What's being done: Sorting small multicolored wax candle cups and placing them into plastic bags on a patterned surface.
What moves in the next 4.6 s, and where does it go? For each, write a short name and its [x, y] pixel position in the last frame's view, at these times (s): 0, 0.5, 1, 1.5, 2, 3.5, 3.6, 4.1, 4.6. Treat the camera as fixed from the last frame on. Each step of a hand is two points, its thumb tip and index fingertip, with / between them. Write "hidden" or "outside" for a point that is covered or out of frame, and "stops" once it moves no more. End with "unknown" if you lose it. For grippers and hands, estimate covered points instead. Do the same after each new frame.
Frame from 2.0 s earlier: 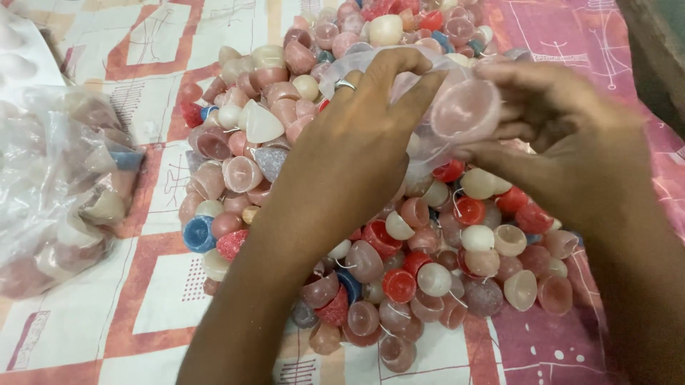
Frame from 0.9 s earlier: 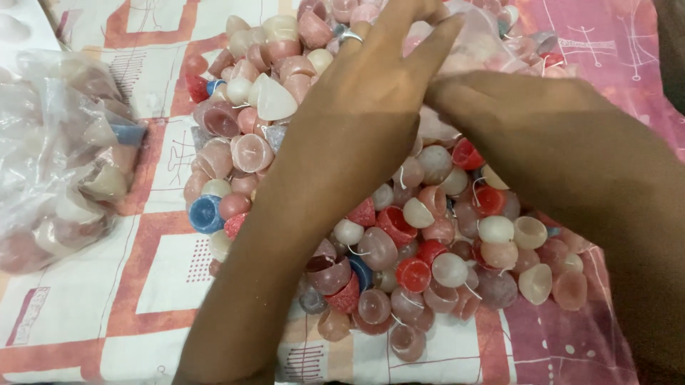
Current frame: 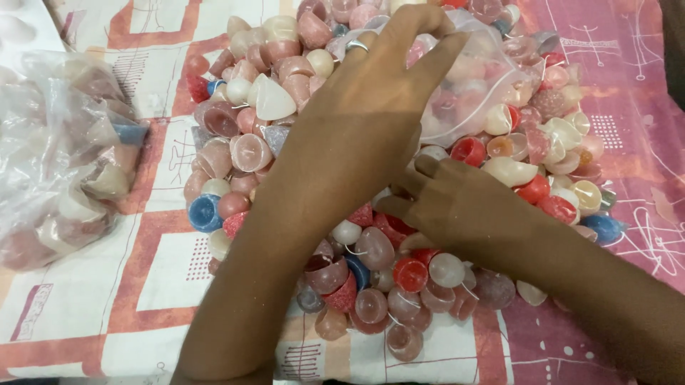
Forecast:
clear zip bag: [460, 80] [458, 80] [450, 35] [456, 35] [453, 35] [474, 89] [471, 89] [469, 85] [466, 32]
red wax cup: [394, 227] [552, 154] [445, 91] hidden hidden hidden hidden hidden hidden
mauve wax cup: [495, 289] [495, 289] [495, 289] [495, 289] [495, 289] [496, 282] [495, 283] [554, 269] hidden
left hand: [388, 111]/[451, 41] [385, 105]/[449, 38] [406, 104]/[449, 35] [407, 101]/[451, 37] [401, 111]/[466, 40] [398, 109]/[464, 40] [395, 106]/[461, 42] [398, 101]/[460, 49] [406, 115]/[472, 42]
right hand: [408, 255]/[384, 201] [582, 163]/[523, 126] [427, 120]/[459, 52] [413, 122]/[422, 81] [441, 109]/[424, 95] [508, 311]/[488, 274] [505, 311]/[482, 274] [575, 315]/[543, 240] [421, 117]/[417, 101]

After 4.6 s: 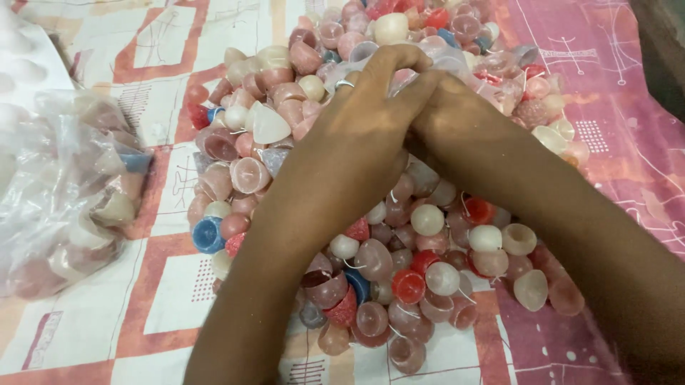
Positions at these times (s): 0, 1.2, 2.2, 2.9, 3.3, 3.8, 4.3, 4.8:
clear zip bag: [433, 62] [488, 61] [458, 98] [460, 110] [463, 110] [467, 114] [470, 113] [180, 42]
red wax cup: hidden [486, 92] hidden hidden hidden hidden hidden [169, 29]
left hand: [387, 136]/[439, 71] [444, 7]/outside [447, 89]/[432, 55] [432, 101]/[424, 101] [464, 132]/[462, 83] [434, 121]/[455, 103] [432, 119]/[456, 99] [128, 18]/[142, 36]
right hand: [405, 135]/[399, 121] outside [490, 124]/[501, 108] [494, 117]/[498, 100] [470, 132]/[472, 110] [481, 139]/[482, 108] [484, 130]/[486, 110] [531, 101]/[536, 96]

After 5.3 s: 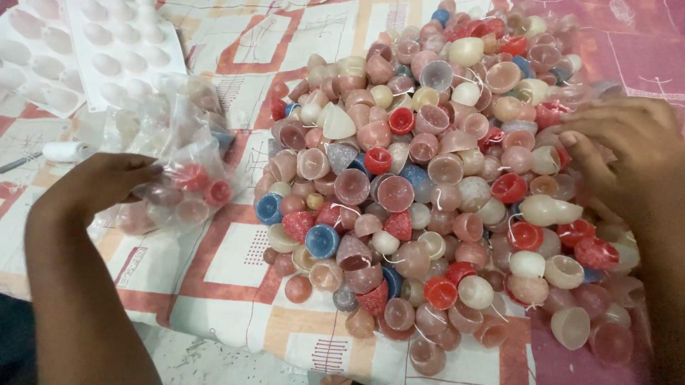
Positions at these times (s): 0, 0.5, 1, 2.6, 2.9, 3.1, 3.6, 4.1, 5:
clear zip bag: [187, 184] [169, 207] [170, 192] hidden hidden hidden hidden [159, 190] [159, 190]
clear zip bag: hidden hidden hidden outside outside outside outside [557, 239] [404, 128]
red wax cup: [189, 176] [164, 212] hidden hidden hidden hidden hidden [158, 181] [158, 181]
left hand: [151, 170]/[153, 167] [143, 211]/[127, 194] [190, 213]/[166, 194] unknown
right hand: [566, 136]/[570, 135] [555, 138]/[562, 139] [564, 143]/[570, 135] outside outside outside outside [622, 156]/[600, 126] [593, 137]/[596, 114]

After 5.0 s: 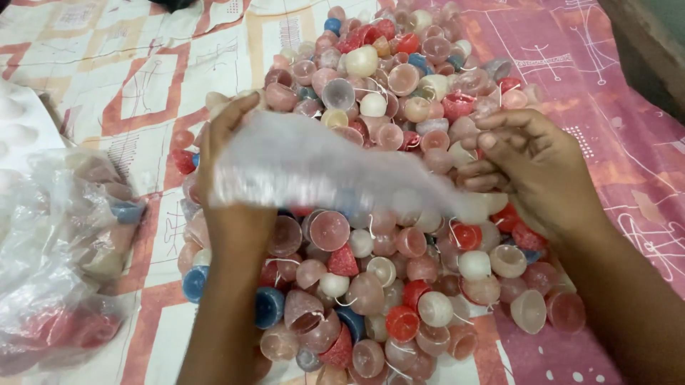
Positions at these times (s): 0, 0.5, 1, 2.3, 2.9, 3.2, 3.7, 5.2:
clear zip bag: [321, 171] [332, 310] [358, 340] [484, 171] [373, 146] [358, 149] [345, 155] [366, 143]
left hand: [282, 144]/[254, 99] [335, 172]/[344, 143] [362, 215]/[363, 260] [392, 205]/[384, 171] [394, 229]/[384, 205] [378, 222]/[365, 207] [334, 198]/[347, 179] [407, 256]/[436, 203]
right hand: [488, 139]/[486, 115] [388, 272]/[372, 229] [377, 279]/[380, 244] [423, 222]/[424, 178] [417, 213]/[423, 184] [419, 216]/[426, 197] [427, 228]/[413, 213] [368, 203]/[350, 173]

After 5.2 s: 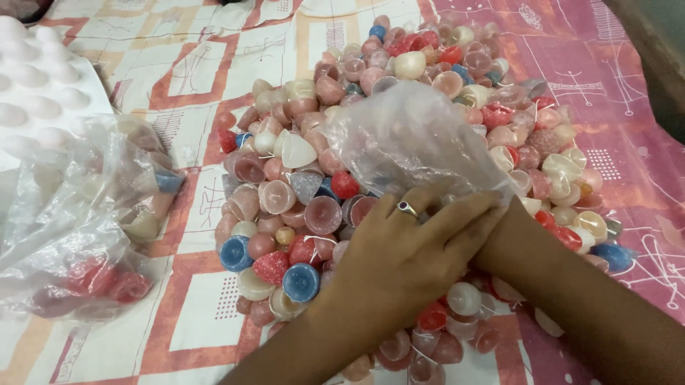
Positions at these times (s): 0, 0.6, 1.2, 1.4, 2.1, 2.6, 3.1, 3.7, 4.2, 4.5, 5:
clear zip bag: [417, 144] [422, 105] [384, 105] [401, 121] [391, 120] [389, 112] [399, 110] [400, 112] [394, 115] [399, 119] [396, 125]
cream wax cup: [410, 64] [410, 64] [410, 64] [412, 66] [474, 89] [401, 109] [357, 120] [359, 121] [359, 121] hidden hidden
speckled pink wax cup: hidden hidden hidden hidden hidden hidden hidden [451, 123] [377, 133] [376, 133] [372, 136]
left hand: [457, 248]/[494, 200] [336, 117]/[376, 90] [313, 117]/[346, 79] [335, 128]/[368, 94] [336, 143]/[376, 88] [352, 157]/[379, 80] [340, 145]/[374, 73] [339, 148]/[373, 73] [341, 147]/[370, 74] [342, 155]/[375, 81] [341, 157]/[377, 91]
right hand: [406, 203]/[390, 173] [511, 139]/[471, 124] [457, 85]/[448, 64] [424, 72]/[422, 47] [488, 117]/[485, 30] [428, 102]/[423, 72] [452, 130]/[444, 111] [434, 119]/[436, 115] [438, 76]/[448, 63] [510, 38]/[509, 27] [442, 106]/[442, 75]

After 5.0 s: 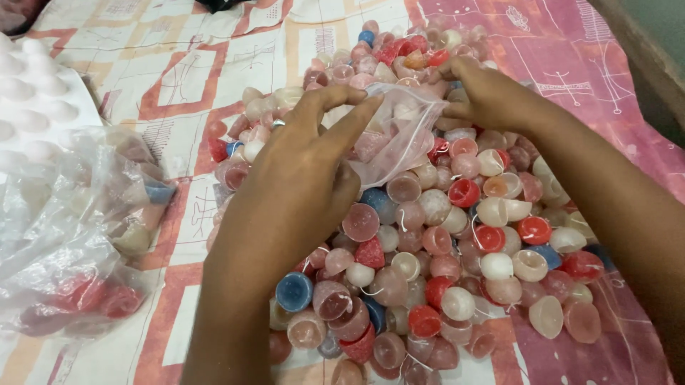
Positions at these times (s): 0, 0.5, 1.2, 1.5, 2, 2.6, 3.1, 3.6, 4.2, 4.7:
clear zip bag: [394, 134] [390, 135] [404, 138] [409, 141] [411, 139] [410, 141] [383, 130] [440, 182] [457, 155] [467, 171]
pale pink wax cup: [449, 94] [442, 116] hidden hidden hidden hidden hidden hidden hidden hidden
translucent off-white wax cup: [554, 171] [554, 171] [554, 171] [554, 171] [543, 192] [498, 181] [484, 196] [465, 218] [477, 174] hidden
left hand: [338, 167]/[374, 99] [354, 174]/[377, 97] [353, 174]/[390, 108] [354, 180]/[393, 115] [354, 175]/[393, 116] [358, 177]/[395, 115] [336, 148]/[363, 127] [399, 153]/[353, 114] [409, 142]/[401, 113] [423, 155]/[419, 112]
right hand: [440, 109]/[439, 77] [452, 132]/[438, 84] [563, 83]/[551, 78] [556, 200]/[534, 164] [530, 230]/[516, 185] [528, 189]/[516, 162] [431, 158]/[442, 117] [522, 128]/[545, 108] [529, 116]/[534, 101] [512, 176]/[513, 140]

